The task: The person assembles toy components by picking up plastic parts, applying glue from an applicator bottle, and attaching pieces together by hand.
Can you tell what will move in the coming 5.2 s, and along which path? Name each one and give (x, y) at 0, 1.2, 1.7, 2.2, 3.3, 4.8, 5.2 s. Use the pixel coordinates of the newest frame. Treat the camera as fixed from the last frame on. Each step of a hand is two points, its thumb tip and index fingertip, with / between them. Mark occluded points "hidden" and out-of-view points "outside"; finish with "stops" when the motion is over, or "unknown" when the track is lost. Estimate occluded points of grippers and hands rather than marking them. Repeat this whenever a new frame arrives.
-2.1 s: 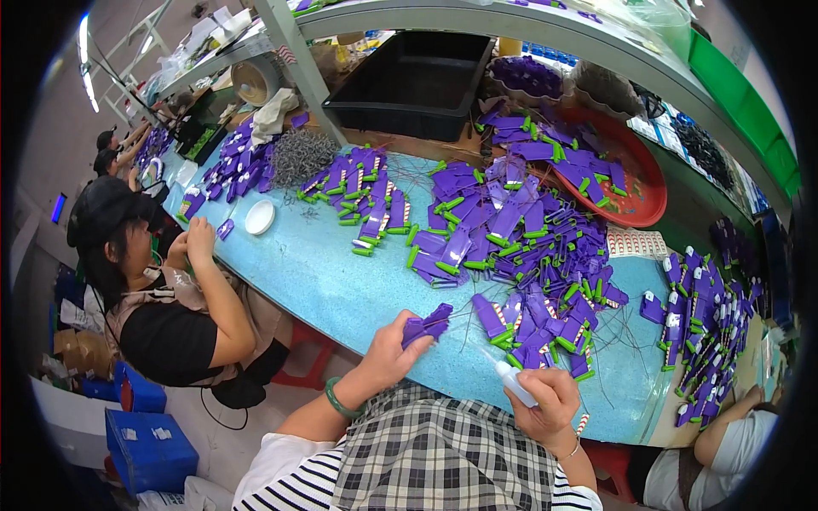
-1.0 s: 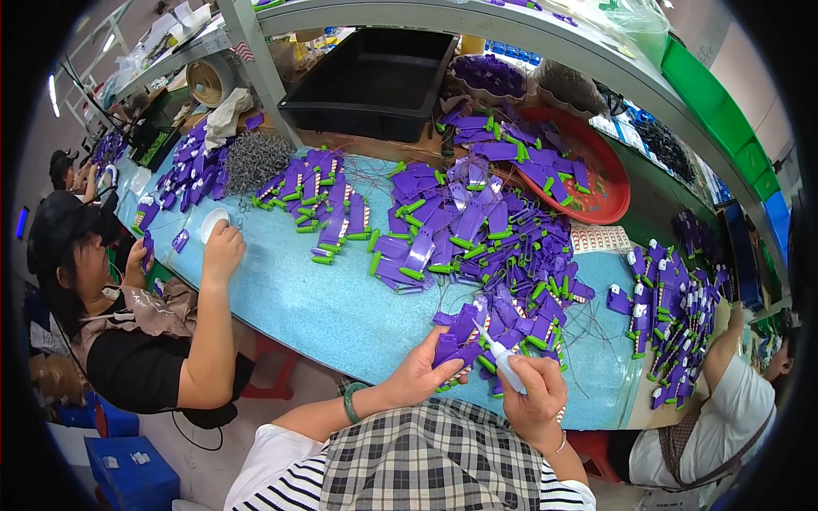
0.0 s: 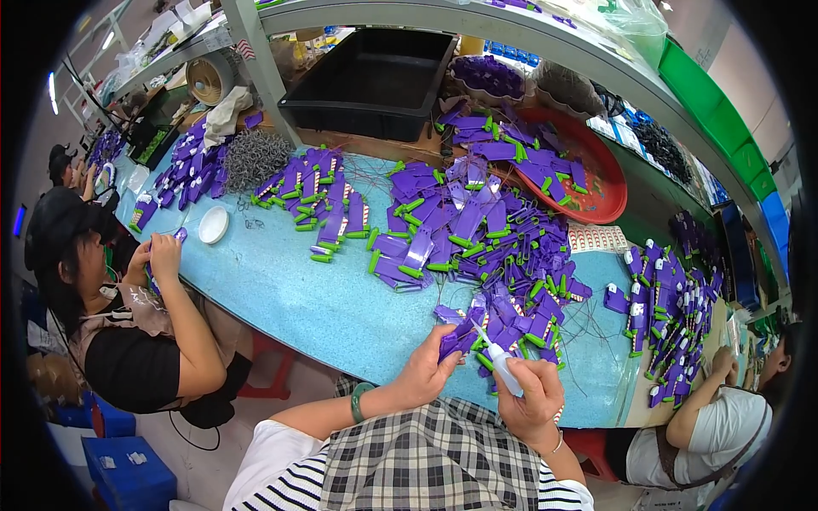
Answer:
white glue bottle: (504, 367) (488, 378) (487, 379) (485, 380) (500, 381) (515, 374) (515, 383)
bunch of purple toy parts: (460, 337) (452, 344) (454, 339) (452, 339) (437, 326) (319, 162) hidden
left hand: (458, 355)/(457, 331) (458, 353)/(463, 330) (459, 349)/(457, 323) (459, 347)/(459, 321) (444, 341)/(436, 314) (324, 171)/(309, 154) (443, 326)/(435, 297)
right hand: (497, 371)/(508, 361) (497, 385)/(490, 375) unknown

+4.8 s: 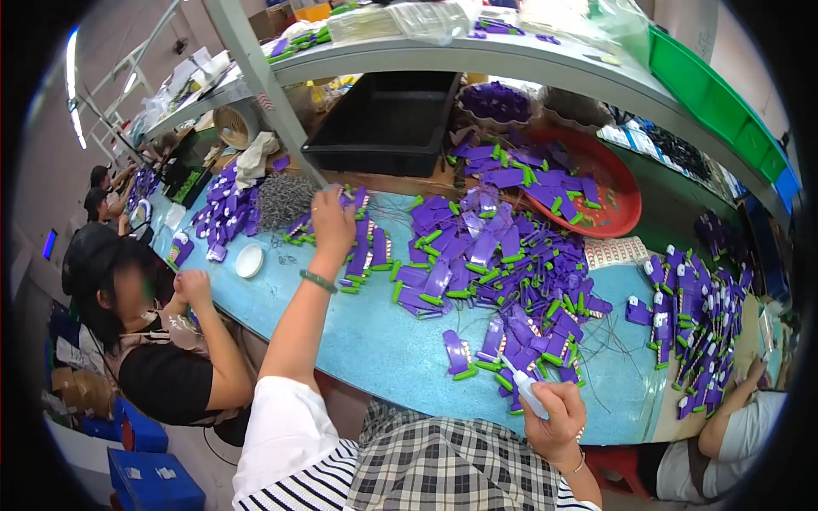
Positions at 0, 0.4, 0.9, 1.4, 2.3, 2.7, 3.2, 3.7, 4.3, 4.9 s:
white glue bottle: (529, 392) (529, 401) (556, 417) (562, 418) (591, 427) (566, 415) (540, 411) (529, 409) (523, 396) (523, 396)
bunch of purple toy parts: (456, 354) (464, 341) (507, 355) (507, 361) (540, 424) (464, 384) (457, 354) (461, 355) (467, 370) (478, 403)
left hand: (347, 209)/(332, 194) (465, 349)/(456, 322) (493, 357)/(486, 345) (496, 369)/(484, 323) (528, 434)/(538, 412) (455, 400)/(458, 380) (456, 373)/(448, 354) (458, 369)/(453, 346) (480, 378)/(486, 349) (472, 433)/(503, 410)
right hand: (522, 396)/(532, 386) (521, 405)/(536, 396) (546, 419)/(566, 415) (551, 421)/(571, 416) (579, 428)/(602, 428) (554, 418)/(574, 415) (532, 413)/(546, 406) (520, 413)/(534, 404) (515, 402)/(527, 391) (515, 401)/(529, 390)

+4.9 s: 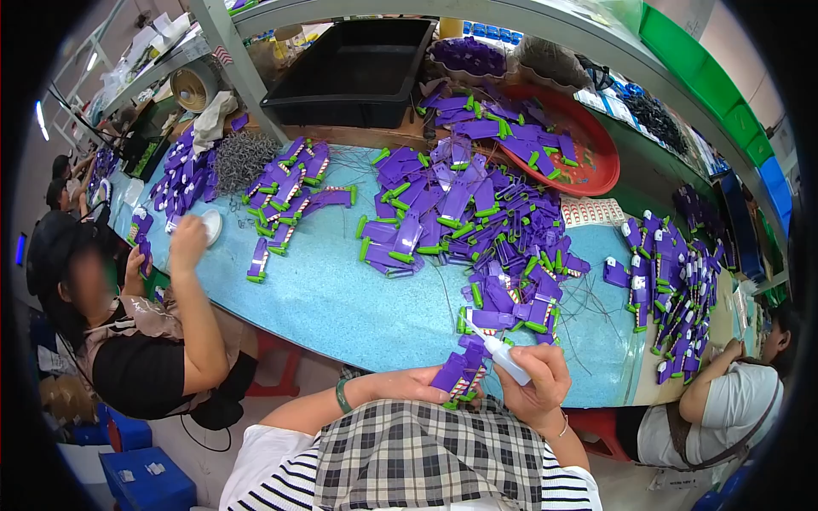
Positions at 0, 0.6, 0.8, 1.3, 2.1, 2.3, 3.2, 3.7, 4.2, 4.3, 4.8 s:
bunch of purple toy parts: (460, 368) (446, 335) (446, 336) (447, 334) (448, 338) (447, 334) (447, 334) (448, 330) (464, 332) stops
left hand: (454, 400)/(483, 374) (456, 352)/(465, 333) (445, 338)/(464, 330) (452, 338)/(462, 320) (446, 337)/(461, 325) (449, 341)/(465, 325) (460, 347)/(465, 330) (462, 343)/(468, 328) (473, 338)/(483, 335) (473, 340)/(484, 339) (473, 354)/(483, 350)

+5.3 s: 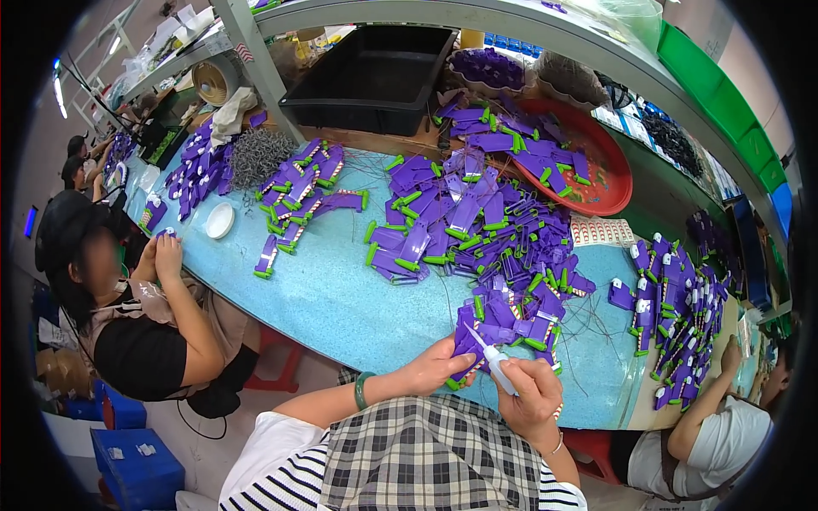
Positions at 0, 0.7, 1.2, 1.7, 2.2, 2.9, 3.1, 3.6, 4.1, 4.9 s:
white glue bottle: (500, 368) (501, 370) (495, 369) (495, 375) (505, 374) (504, 372) (502, 373) (498, 371) (511, 366) (539, 389)
bunch of purple toy parts: (467, 346) (450, 325) (451, 327) (457, 324) (445, 320) (446, 328) (448, 327) (452, 332) (318, 161) hidden
left hand: (475, 357)/(486, 350) (466, 342)/(471, 316) (467, 345)/(473, 319) (469, 340)/(471, 312) (463, 335)/(470, 313) (462, 341)/(464, 313) (462, 338)/(464, 310) (462, 340)/(467, 314) (326, 175)/(320, 166) (471, 342)/(472, 326)
right hand: (496, 373)/(505, 364) (497, 374)/(507, 365) (499, 375)/(498, 364) (490, 380)/(498, 371) (499, 378)/(508, 371) (499, 377)/(508, 368) (497, 379)/(508, 371) (497, 376)/(501, 364) (503, 368)/(516, 357) (526, 389)/(547, 386)

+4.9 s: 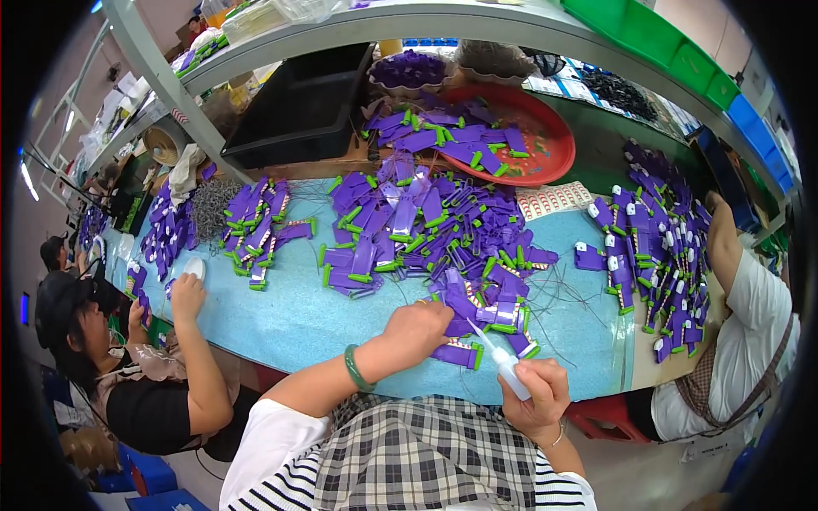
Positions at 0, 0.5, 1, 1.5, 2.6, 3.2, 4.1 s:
white glue bottle: (510, 372) (532, 378) (517, 376) (510, 375) (552, 388) (520, 375) (484, 376)
bunch of purple toy parts: (455, 354) (464, 351) (400, 374) (408, 321) (506, 335) (417, 337) (399, 334)
left hand: (443, 339)/(439, 323) (460, 361)/(467, 346) (403, 384)/(403, 374) (407, 351)/(399, 329) (509, 352)/(516, 334) (418, 361)/(412, 341) (411, 349)/(406, 334)
right hand: (499, 375)/(515, 368) (519, 379)/(540, 376) (505, 379)/(524, 372) (500, 377)/(515, 370) (541, 388)/(563, 389) (509, 378)/(527, 371) (477, 381)/(485, 371)

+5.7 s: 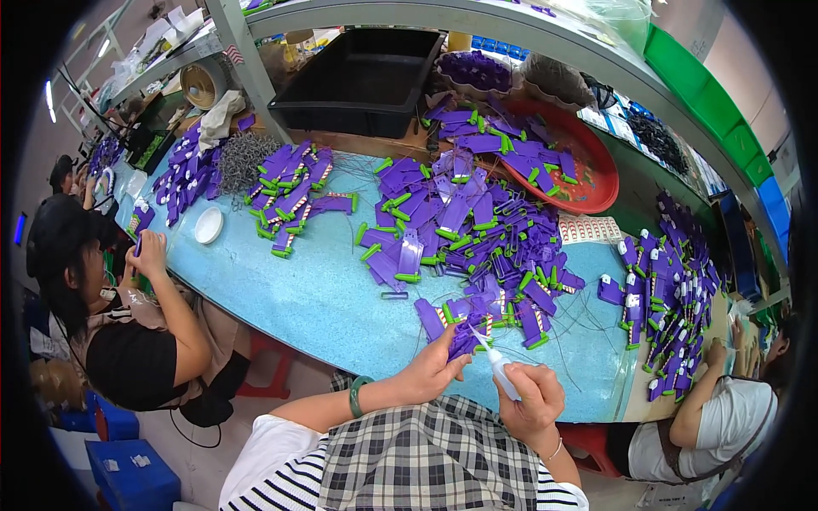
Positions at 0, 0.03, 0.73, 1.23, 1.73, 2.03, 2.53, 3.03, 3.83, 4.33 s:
bunch of purple toy parts: (465, 337) (465, 338) (457, 346) (461, 335) (446, 326) (444, 325) (447, 321) (453, 321) (283, 156) (301, 157)
left hand: (469, 357)/(470, 328) (468, 357)/(470, 329) (466, 356)/(478, 347) (471, 350)/(471, 319) (463, 343)/(473, 322) (459, 343)/(469, 325) (462, 340)/(466, 319) (461, 341)/(460, 311) (292, 166)/(274, 144) (441, 326)/(426, 298)
right hand: (497, 377)/(506, 367) (496, 377)/(506, 368) (495, 382)/(499, 374) (493, 386)/(498, 378) (497, 384)/(506, 379) (494, 383)/(504, 375) (495, 386)/(504, 378) (490, 384)/(496, 376) (502, 379)/(516, 369) (506, 384)/(522, 377)

